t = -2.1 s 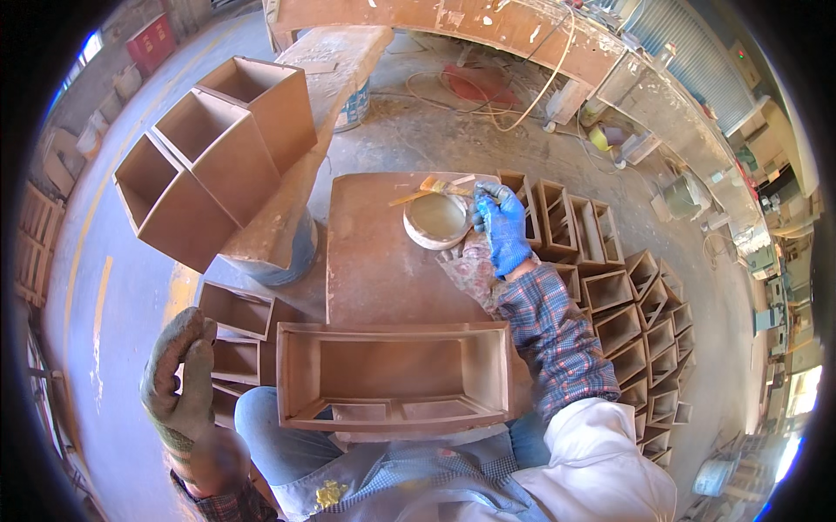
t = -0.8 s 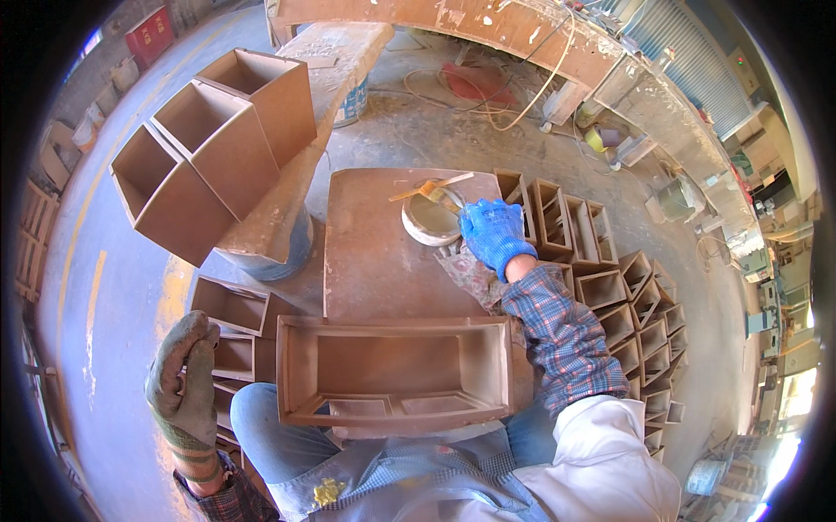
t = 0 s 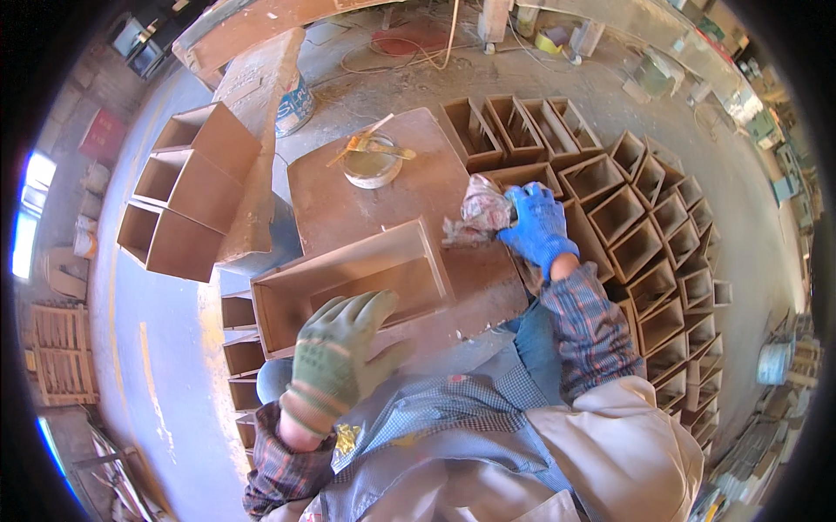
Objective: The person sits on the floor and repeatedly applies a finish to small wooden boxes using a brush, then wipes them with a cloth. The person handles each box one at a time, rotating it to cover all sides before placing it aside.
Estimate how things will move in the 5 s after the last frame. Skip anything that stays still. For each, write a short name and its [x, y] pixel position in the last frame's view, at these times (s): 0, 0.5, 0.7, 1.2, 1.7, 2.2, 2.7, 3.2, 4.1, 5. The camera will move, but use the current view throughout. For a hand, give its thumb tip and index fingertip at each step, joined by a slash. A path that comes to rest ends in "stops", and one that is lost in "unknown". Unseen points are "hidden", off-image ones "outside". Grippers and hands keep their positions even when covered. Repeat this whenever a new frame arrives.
brown wooden box: [353, 287] [351, 284] [347, 283] [345, 289] [344, 286] [354, 275] [351, 283] [350, 307] [367, 279] [367, 277]
stained pinkish cloth: [483, 213] [466, 267] [462, 251] [458, 307] [436, 329] [474, 320] [502, 282] [444, 381] [311, 372] [396, 393]
left hand: [405, 345]/[389, 303] [413, 316]/[413, 289] [412, 317]/[412, 288] [415, 311]/[415, 285] [416, 307]/[416, 281] [404, 317]/[403, 289] [413, 322]/[414, 296] [372, 388]/[370, 357] [284, 289]/[277, 289] [282, 286]/[273, 283]
right hand: [505, 224]/[511, 194] [441, 252]/[423, 221] [445, 257]/[428, 218] [454, 335]/[463, 300] [437, 330]/[446, 303] [451, 304]/[442, 269] [498, 272]/[487, 235] [461, 380]/[465, 333] [329, 361]/[313, 344] [446, 308]/[458, 280]

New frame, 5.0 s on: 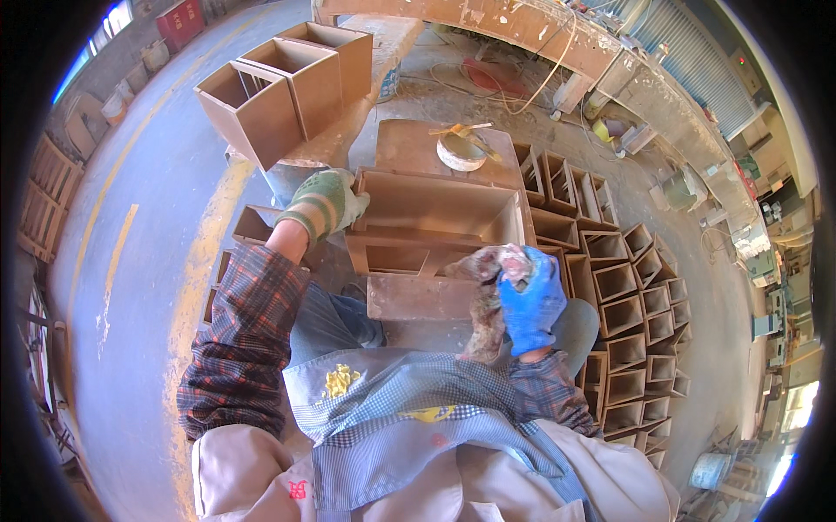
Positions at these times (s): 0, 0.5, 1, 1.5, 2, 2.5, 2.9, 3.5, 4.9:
brown wooden box: [440, 224] [437, 228] [437, 226] [440, 221] [445, 219] [436, 213] stops
stained pinkish cloth: [491, 287] [496, 291] [482, 319] [393, 305] [343, 292] [343, 311] [332, 234] [365, 246] [340, 251]
left hand: [364, 196]/[349, 194] [363, 197]/[345, 196] [359, 198]/[345, 196] [363, 197]/[348, 197] [371, 201]/[357, 202] [367, 333]/[331, 263] [353, 250]/[327, 215] [379, 260]/[366, 223] [332, 227]/[326, 211]
right hand: [505, 267]/[524, 247] [505, 277]/[532, 253] [493, 284]/[504, 281] [408, 294]/[427, 289] [361, 280]/[352, 259] [347, 322]/[340, 290] [411, 245]/[403, 223] [421, 245]/[408, 227] [352, 215]/[392, 192]

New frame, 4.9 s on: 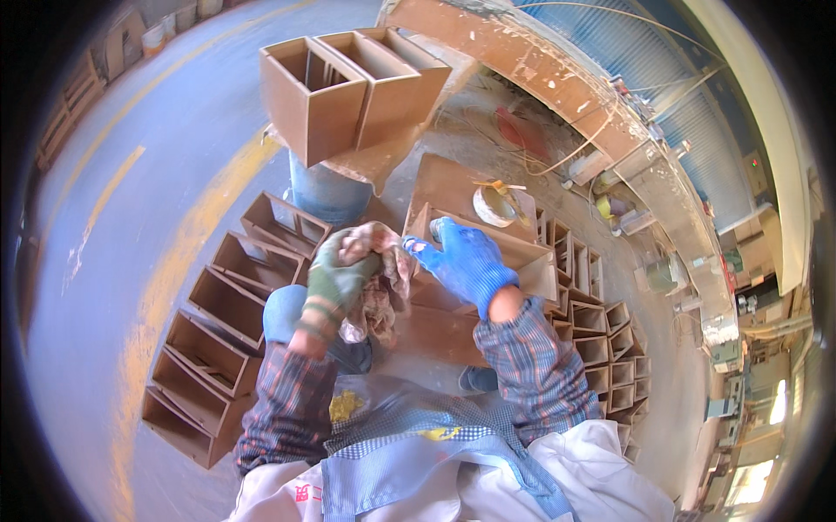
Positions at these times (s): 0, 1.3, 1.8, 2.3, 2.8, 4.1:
brown wooden box: [483, 261] [477, 330] [475, 338] [474, 357] [475, 334] [470, 330]
stained pinkish cloth: [378, 277] [493, 276] [446, 292] [447, 312] [596, 334] [512, 267]
left hand: [377, 252]/[372, 232] [415, 345]/[388, 302] [413, 355]/[398, 312] [427, 357]/[413, 315] [410, 346]/[389, 301] [399, 353]/[375, 314]
right hand: [406, 248]/[443, 234] [479, 266]/[473, 236] [417, 282]/[409, 275] [467, 350]/[425, 325] [593, 339]/[592, 334] [516, 271]/[519, 247]

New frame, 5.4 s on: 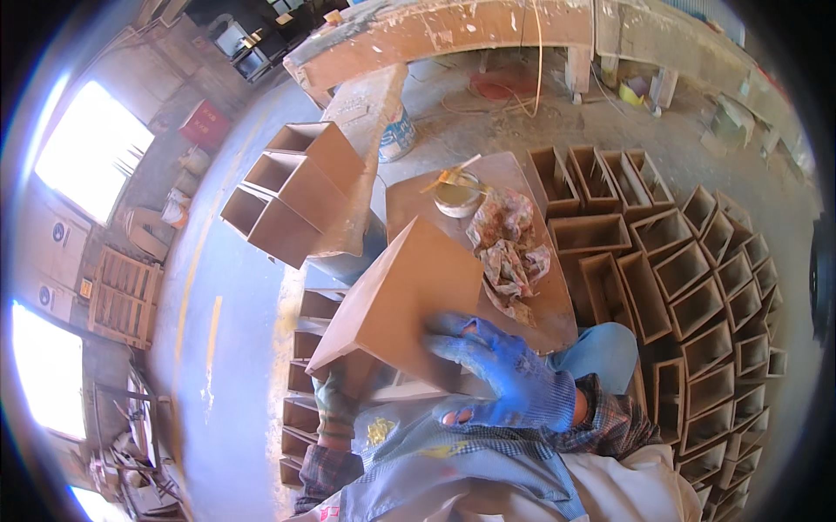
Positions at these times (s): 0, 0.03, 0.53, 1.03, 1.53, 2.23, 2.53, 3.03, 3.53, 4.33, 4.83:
brown wooden box: [398, 307] [395, 303] [400, 279] [420, 279] [396, 252] [184, 472] outside [302, 509] [295, 504] [295, 504] hidden
left hand: [332, 363]/[334, 350] [332, 360]/[335, 347] [348, 336]/[343, 327] [403, 324]/[404, 311] [373, 319]/[370, 309] [243, 501]/[241, 494] outside [342, 513]/[348, 511] outside [275, 321]/[270, 314] [252, 226]/[252, 228]
right hand: [447, 427]/[435, 336] [447, 422]/[440, 330] [461, 347]/[504, 286] [471, 365]/[473, 300] [463, 321]/[495, 243] [415, 342]/[412, 295] [410, 351]/[402, 321] [418, 346]/[415, 318] [414, 350]/[408, 323] [497, 337]/[493, 317] [533, 286]/[536, 270]

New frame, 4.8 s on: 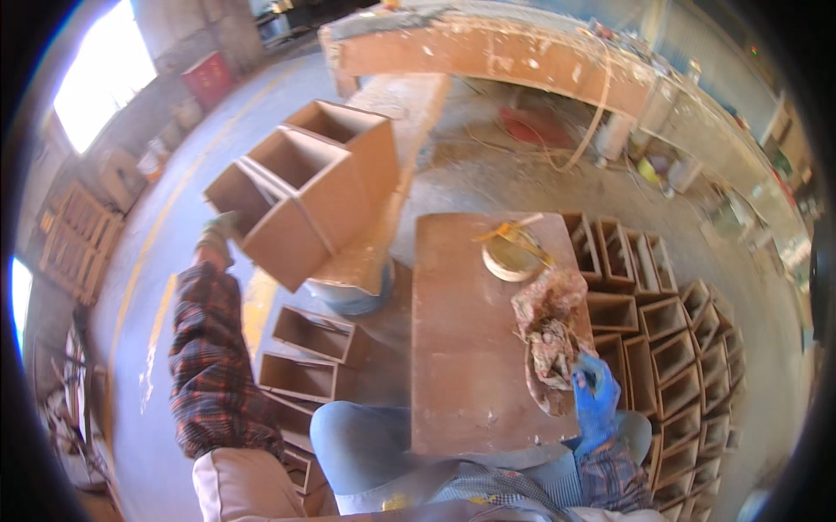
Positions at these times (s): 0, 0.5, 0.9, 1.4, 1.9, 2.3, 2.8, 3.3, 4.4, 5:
brown wooden box: [265, 224] [227, 302] [399, 369] [467, 355] [483, 355] stops
small paintbrush: [525, 243] [525, 243] [525, 243] [525, 243] [529, 244] [549, 233] [540, 242] [550, 252] [573, 326] [555, 265]
left hand: [237, 214]/[236, 216] [179, 332]/[182, 302] [340, 395]/[336, 349] [443, 377]/[432, 332] [457, 381]/[433, 329] [460, 377]/[437, 327] [456, 379]/[435, 327] [449, 374]/[428, 326] stops
right hand: [576, 373]/[580, 356] [545, 267]/[566, 238] [555, 318]/[561, 294] [566, 337]/[570, 302] [532, 257]/[545, 251] [551, 241]/[551, 232] [527, 242]/[534, 243] [543, 245]/[550, 245] [587, 310]/[586, 304] [568, 254]/[568, 254]

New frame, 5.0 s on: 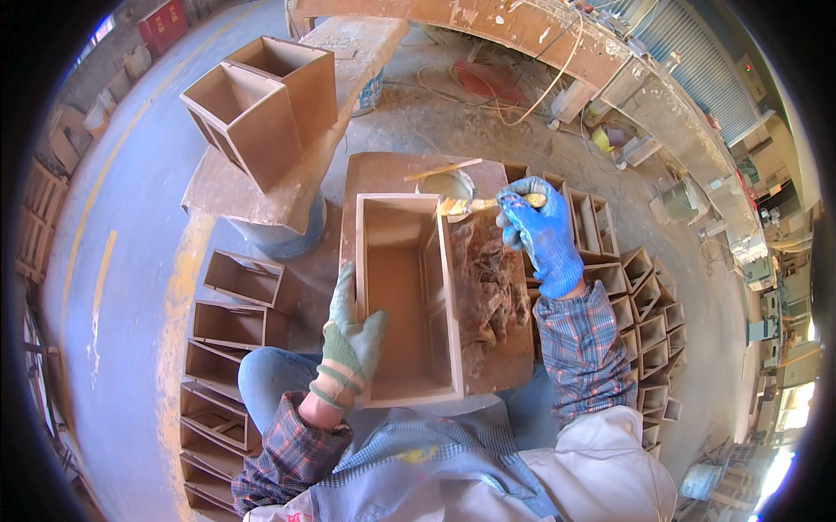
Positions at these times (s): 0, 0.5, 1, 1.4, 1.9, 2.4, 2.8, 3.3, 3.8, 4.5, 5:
brown wooden box: [408, 298] [407, 295] [405, 294] [403, 296] [400, 293] [401, 296] [400, 294] [394, 285] [404, 293] [392, 319] [391, 332]
small paintbrush: [487, 204] [516, 392] [511, 323] [516, 352] [509, 302] [488, 195] [519, 395] [525, 393] [569, 387] [519, 462] [569, 376]
left hand: [378, 314]/[351, 266] [379, 308]/[357, 262] [376, 301]/[351, 255] [377, 306]/[360, 262] [372, 305]/[357, 262] [372, 306]/[348, 261] [371, 303]/[356, 260] [367, 287]/[352, 249] [420, 383]/[410, 332] [410, 393]/[411, 373] [415, 405]/[414, 386]
right hand: [505, 198]/[505, 198] [531, 384]/[530, 373] [523, 322]/[526, 311] [530, 345]/[529, 337] [518, 296]/[520, 286] [501, 190]/[500, 188] [532, 381]/[532, 373] [531, 389]/[530, 377] [582, 384]/[577, 369] [514, 454]/[527, 429] [558, 374]/[564, 363]

